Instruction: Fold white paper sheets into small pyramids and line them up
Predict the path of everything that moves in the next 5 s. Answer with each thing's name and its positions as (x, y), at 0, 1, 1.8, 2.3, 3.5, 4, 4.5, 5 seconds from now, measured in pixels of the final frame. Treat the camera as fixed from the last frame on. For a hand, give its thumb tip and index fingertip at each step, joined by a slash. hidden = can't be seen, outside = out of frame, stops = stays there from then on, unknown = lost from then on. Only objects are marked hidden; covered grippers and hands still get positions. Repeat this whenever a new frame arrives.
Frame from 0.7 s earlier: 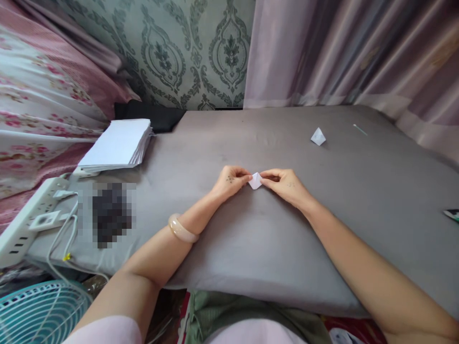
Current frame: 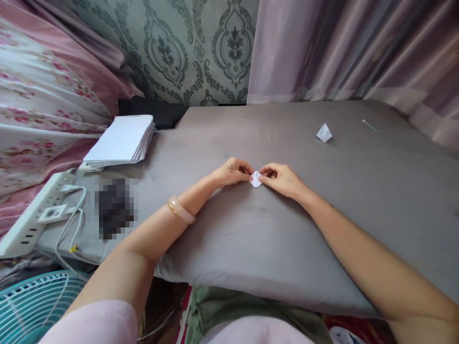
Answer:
left hand: (254, 179)/(255, 177) (252, 176)/(255, 181) (248, 177)/(250, 176) (247, 177)/(251, 181) (243, 178)/(251, 180) (256, 178)/(258, 179) stops
right hand: (260, 179)/(258, 175) (264, 178)/(257, 179) (270, 185)/(256, 183) (268, 179)/(257, 178) (271, 186)/(255, 182) (270, 182)/(260, 179) (266, 180)/(262, 182) (265, 180)/(262, 182)

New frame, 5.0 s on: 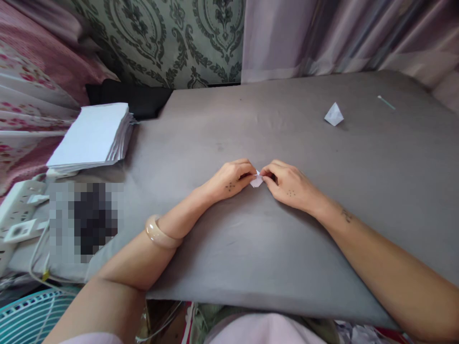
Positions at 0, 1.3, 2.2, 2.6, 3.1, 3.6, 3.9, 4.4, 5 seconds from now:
white folded paper pyramid: (257, 180) (255, 178) (256, 177) (256, 178) (256, 182) (257, 177) (257, 175) (257, 169) (256, 172)
left hand: (257, 176)/(257, 178) (246, 180)/(255, 180) (246, 188)/(248, 190) (252, 175)/(251, 176) (254, 182)/(251, 181) (255, 178)/(251, 176) (254, 178)/(252, 179) (251, 174)/(248, 178) (253, 176)/(253, 178)
right hand: (266, 177)/(262, 178) (271, 185)/(260, 185) (270, 189)/(255, 179) (271, 186)/(252, 182) (261, 179)/(258, 179) (261, 177)/(259, 176) (261, 176)/(260, 176) stops

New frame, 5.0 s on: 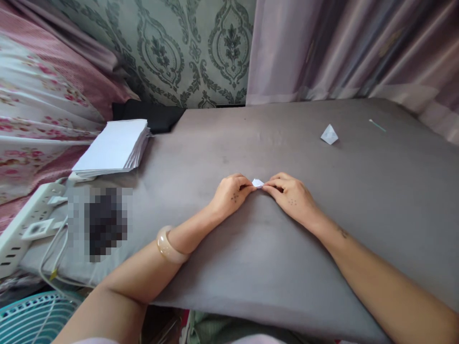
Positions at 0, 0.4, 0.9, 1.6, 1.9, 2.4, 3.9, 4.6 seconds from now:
right hand: (265, 186)/(262, 190) (264, 184)/(262, 188) (264, 185)/(263, 188) (261, 184)/(265, 188) (259, 187)/(264, 188) (263, 183)/(265, 185) (267, 195)/(253, 184) (273, 195)/(261, 184)

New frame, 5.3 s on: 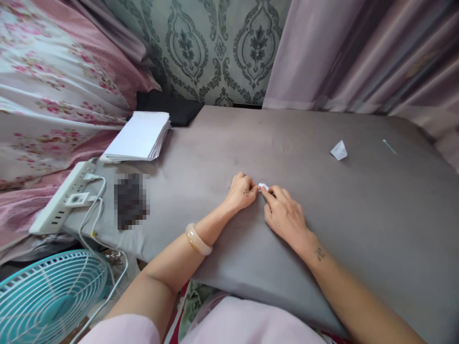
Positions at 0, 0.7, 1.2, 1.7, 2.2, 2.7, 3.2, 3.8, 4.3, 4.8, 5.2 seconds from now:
left hand: (258, 187)/(255, 190) (259, 190)/(257, 192) (258, 190)/(257, 189) (269, 187)/(266, 184) (266, 189)/(270, 188) (262, 189)/(266, 190) (254, 186)/(255, 186) (250, 187)/(261, 189) (251, 188)/(261, 189) (259, 185)/(254, 192) (258, 187)/(253, 191)
right hand: (270, 202)/(261, 188) (268, 195)/(261, 194) (273, 194)/(270, 181) (278, 190)/(272, 184) (272, 191)/(266, 188) (269, 191)/(262, 190) (272, 191)/(267, 191) (280, 195)/(267, 189) (281, 196)/(269, 190) (278, 193)/(270, 190) (271, 195)/(274, 196)

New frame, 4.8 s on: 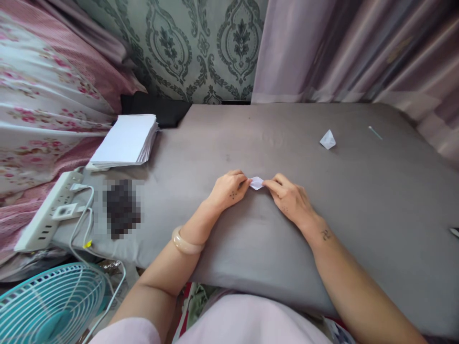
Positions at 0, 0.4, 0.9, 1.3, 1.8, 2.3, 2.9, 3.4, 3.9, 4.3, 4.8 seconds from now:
white folded paper pyramid: (256, 183) (258, 184) (257, 183) (257, 184) (257, 185) (255, 184) (248, 181) (259, 192) (260, 192) (258, 190) (257, 186)
left hand: (251, 180)/(247, 188) (251, 182)/(246, 187) (250, 184)/(252, 184) (249, 183)/(251, 184) (250, 184)/(251, 185) (247, 182)/(252, 182) (250, 172)/(251, 174) (258, 184)/(261, 188) (257, 185)/(260, 189) (257, 184)/(263, 185) (253, 179)/(258, 174)
right hand: (271, 187)/(263, 185) (264, 190)/(267, 190) (266, 188)/(264, 188) (266, 190)/(263, 190) (261, 192)/(263, 195) (259, 193)/(259, 194) (252, 194)/(249, 187) (262, 185)/(256, 186) (263, 185)/(259, 188) (261, 185)/(255, 182) (256, 192)/(252, 194)

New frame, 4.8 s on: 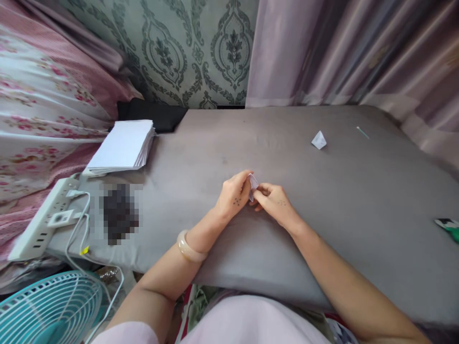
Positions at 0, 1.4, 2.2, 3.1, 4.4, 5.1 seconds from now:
white folded paper pyramid: (253, 186) (245, 179) (305, 138) (305, 139) (319, 139) (320, 140)
white folded paper pyramid: (319, 140) (319, 140) (319, 140) (320, 140) (337, 138) (334, 140)
left hand: (248, 179)/(253, 174) (243, 170)/(243, 174) (240, 166)/(240, 168) (242, 168)/(240, 169) stops
right hand: (252, 192)/(249, 194) (253, 192)/(249, 193) (308, 147)/(303, 145) (324, 148)/(322, 146) (323, 148)/(319, 147) (336, 147)/(332, 143)

